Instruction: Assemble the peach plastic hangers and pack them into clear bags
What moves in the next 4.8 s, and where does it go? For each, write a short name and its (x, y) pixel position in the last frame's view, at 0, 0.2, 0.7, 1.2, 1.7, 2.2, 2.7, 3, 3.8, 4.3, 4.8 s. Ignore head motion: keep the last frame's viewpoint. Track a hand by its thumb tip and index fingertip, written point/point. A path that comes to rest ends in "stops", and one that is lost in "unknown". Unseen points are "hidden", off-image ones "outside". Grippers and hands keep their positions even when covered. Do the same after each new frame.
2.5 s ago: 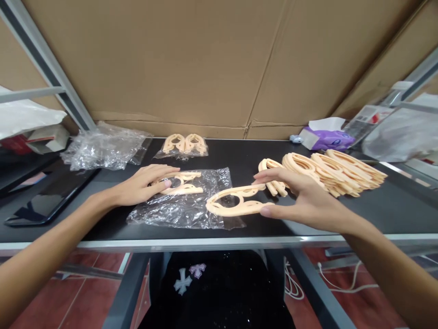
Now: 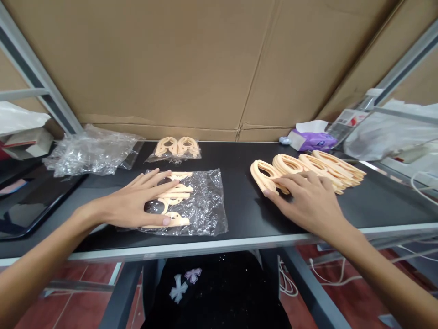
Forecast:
peach folding hanger: (267, 175) (265, 176) (267, 176) (281, 178) (244, 187) (235, 184) (191, 185) (187, 185) (177, 184) stops
left hand: (168, 222)/(177, 181) (169, 221)/(177, 181) (170, 220)/(179, 180) (170, 218)/(180, 181) (170, 211)/(175, 179) (174, 203)/(176, 178) (173, 202)/(175, 174) (173, 203)/(176, 175) (171, 209)/(181, 183) stops
right hand: (269, 190)/(274, 186) (267, 194)/(272, 190) (265, 191)/(272, 182) (287, 190)/(295, 179) (255, 198)/(260, 180) (252, 193)/(257, 179) (208, 197)/(214, 189) (207, 193)/(206, 184) (193, 192)/(202, 185) (252, 188)/(258, 180) (259, 191)/(263, 182)

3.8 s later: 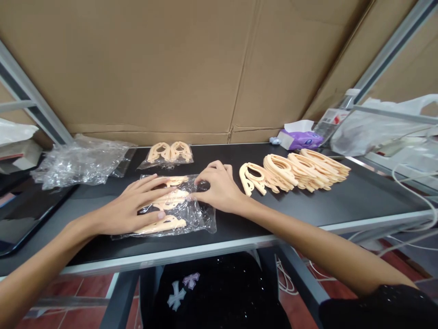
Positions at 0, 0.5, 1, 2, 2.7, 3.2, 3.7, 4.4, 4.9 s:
clear plastic bag: (171, 207) (173, 207) (174, 208) (175, 205) (175, 208) (172, 215) (172, 215) (180, 216) (191, 207)
peach folding hanger: (256, 177) (254, 177) (255, 178) (259, 179) (200, 207) (171, 224) (162, 226) (151, 224) (171, 215)
left hand: (164, 215)/(174, 189) (165, 215)/(175, 189) (164, 215)/(175, 188) (167, 212)/(175, 186) (164, 198)/(174, 184) (164, 199)/(174, 185) (166, 201)/(175, 187) (174, 218)/(187, 196) (185, 207)/(198, 189)
right hand: (186, 197)/(194, 190) (244, 190)/(250, 181) (251, 192)/(255, 183) (261, 189)/(263, 176) (222, 219)/(219, 202) (205, 208)/(199, 203) (191, 209)/(195, 212) (232, 203)/(214, 196) (253, 191)/(245, 188)

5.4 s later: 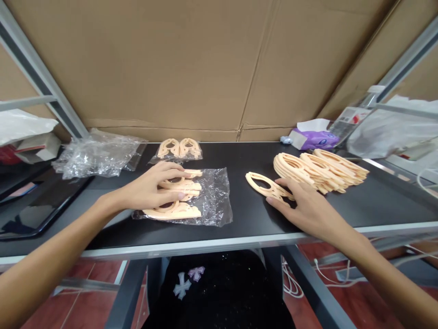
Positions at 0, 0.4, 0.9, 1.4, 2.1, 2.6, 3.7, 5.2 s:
clear plastic bag: (186, 196) (187, 196) (183, 197) (184, 199) (181, 200) (196, 206) (197, 200) (227, 151)
peach folding hanger: (172, 207) (171, 208) (170, 209) (168, 209) (166, 213) (178, 216) hidden hidden
peach folding hanger: (268, 186) (265, 185) (211, 190) (192, 192) (177, 189) hidden hidden hidden
left hand: (186, 197)/(190, 180) (185, 192)/(189, 185) (186, 188)/(190, 182) (187, 188)/(191, 180) (192, 201)/(198, 191) (194, 202)/(211, 199) (180, 211)/(190, 212) (193, 162)/(193, 154)
right hand: (269, 196)/(272, 187) (271, 195)/(272, 184) (218, 201)/(219, 186) (215, 205)/(214, 186) (197, 200)/(194, 184) (241, 188)/(220, 182) (231, 196)/(222, 195) (209, 167)/(207, 156)

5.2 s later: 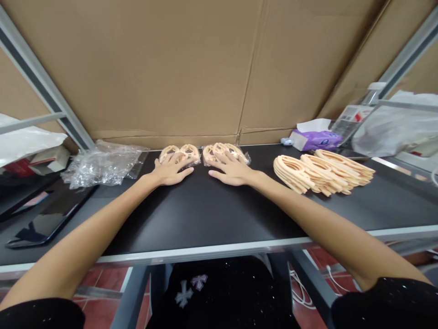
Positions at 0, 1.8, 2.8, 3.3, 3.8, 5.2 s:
clear plastic bag: hidden (107, 162) (155, 202) (191, 232) (181, 229) (182, 218)
peach folding hanger: (291, 168) (294, 170) (301, 164) (247, 216) (208, 203) (169, 210)
left hand: (193, 168)/(193, 160) (112, 188)/(113, 163) unknown
right hand: (208, 172)/(207, 162) (292, 177)/(295, 177) (295, 176)/(305, 152) (264, 234)/(239, 205) (213, 219)/(202, 191) (200, 219)/(191, 199)

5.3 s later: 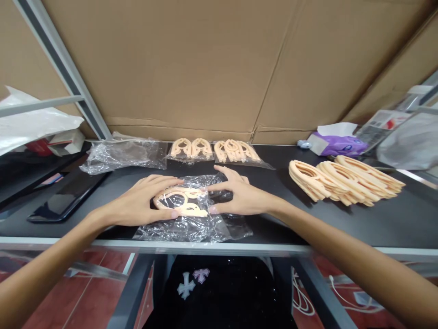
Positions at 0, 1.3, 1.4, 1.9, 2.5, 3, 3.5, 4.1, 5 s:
clear plastic bag: (192, 210) (209, 205) (208, 205) (206, 203) (206, 203) (208, 202) (212, 201) (207, 202) (203, 208)
peach folding hanger: (180, 201) (195, 187) (194, 187) (191, 186) (191, 187) (193, 186) (194, 187) (191, 188) (191, 189)
peach folding hanger: (309, 177) (314, 175) (314, 175) (316, 176) (316, 176) (315, 176) (273, 194) (212, 212) (200, 218)
left hand: (179, 214)/(183, 182) (196, 211)/(204, 179) (195, 210)/(202, 178) (193, 201)/(199, 177) (193, 202)/(199, 178) (196, 205)/(203, 180) (199, 219)/(205, 189) (186, 217)/(195, 184) (185, 223)/(195, 188)
right hand: (208, 214)/(201, 192) (307, 190)/(312, 186) (307, 190)/(310, 186) (314, 189)/(313, 179) (311, 187)/(315, 184) (312, 185)/(316, 175) (288, 205)/(280, 182) (234, 218)/(224, 195) (225, 205)/(225, 201)

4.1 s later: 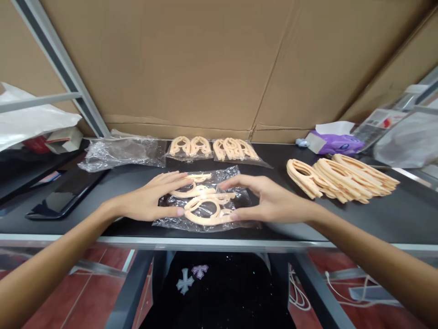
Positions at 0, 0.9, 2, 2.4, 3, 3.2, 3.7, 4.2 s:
peach folding hanger: (211, 208) (199, 215) (189, 209) (189, 208) (192, 205) stops
peach folding hanger: (305, 175) (305, 175) (311, 174) (309, 178) (306, 185) (274, 186) (206, 182) (199, 181)
left hand: (185, 214)/(194, 181) (184, 219)/(194, 186) (185, 212)/(195, 181) (186, 210)/(196, 182) (189, 201)/(198, 178) (190, 200)/(200, 176) (193, 198)/(200, 174) (192, 203)/(201, 181)
right hand: (232, 214)/(222, 192) (224, 202)/(224, 198) (301, 186)/(310, 182) unknown

